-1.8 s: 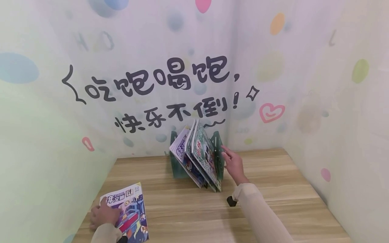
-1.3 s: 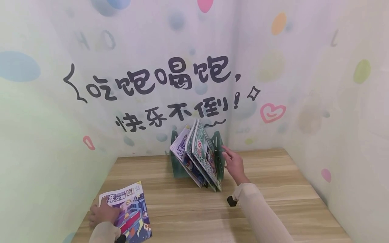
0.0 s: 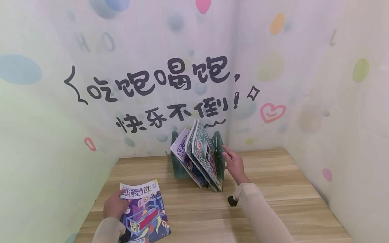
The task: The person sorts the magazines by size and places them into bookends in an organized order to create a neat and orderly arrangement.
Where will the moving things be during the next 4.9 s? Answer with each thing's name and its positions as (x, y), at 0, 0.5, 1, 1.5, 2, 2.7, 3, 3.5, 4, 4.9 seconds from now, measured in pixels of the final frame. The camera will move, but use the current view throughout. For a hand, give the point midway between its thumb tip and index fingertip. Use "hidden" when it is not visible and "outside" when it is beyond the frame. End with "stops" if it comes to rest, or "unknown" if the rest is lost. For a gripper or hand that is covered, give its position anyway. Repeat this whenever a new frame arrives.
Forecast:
purple illustrated magazine: (145, 212) (150, 209) (153, 205) (156, 204) (157, 203) (155, 202) (155, 201) (157, 200) (157, 199) (165, 187)
left hand: (125, 195) (130, 192) (135, 188) (140, 185) (142, 185) (140, 185) (140, 186) (143, 185) (143, 184) (148, 176)

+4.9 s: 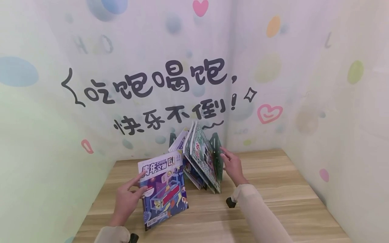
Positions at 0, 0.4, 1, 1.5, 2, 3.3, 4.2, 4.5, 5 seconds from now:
purple illustrated magazine: (163, 189) (165, 186) (168, 181) (173, 175) (174, 170) (180, 161) (181, 160) (181, 157) (184, 158)
left hand: (146, 178) (148, 175) (150, 171) (153, 168) (157, 165) (165, 158) (167, 158) (167, 156) (172, 155)

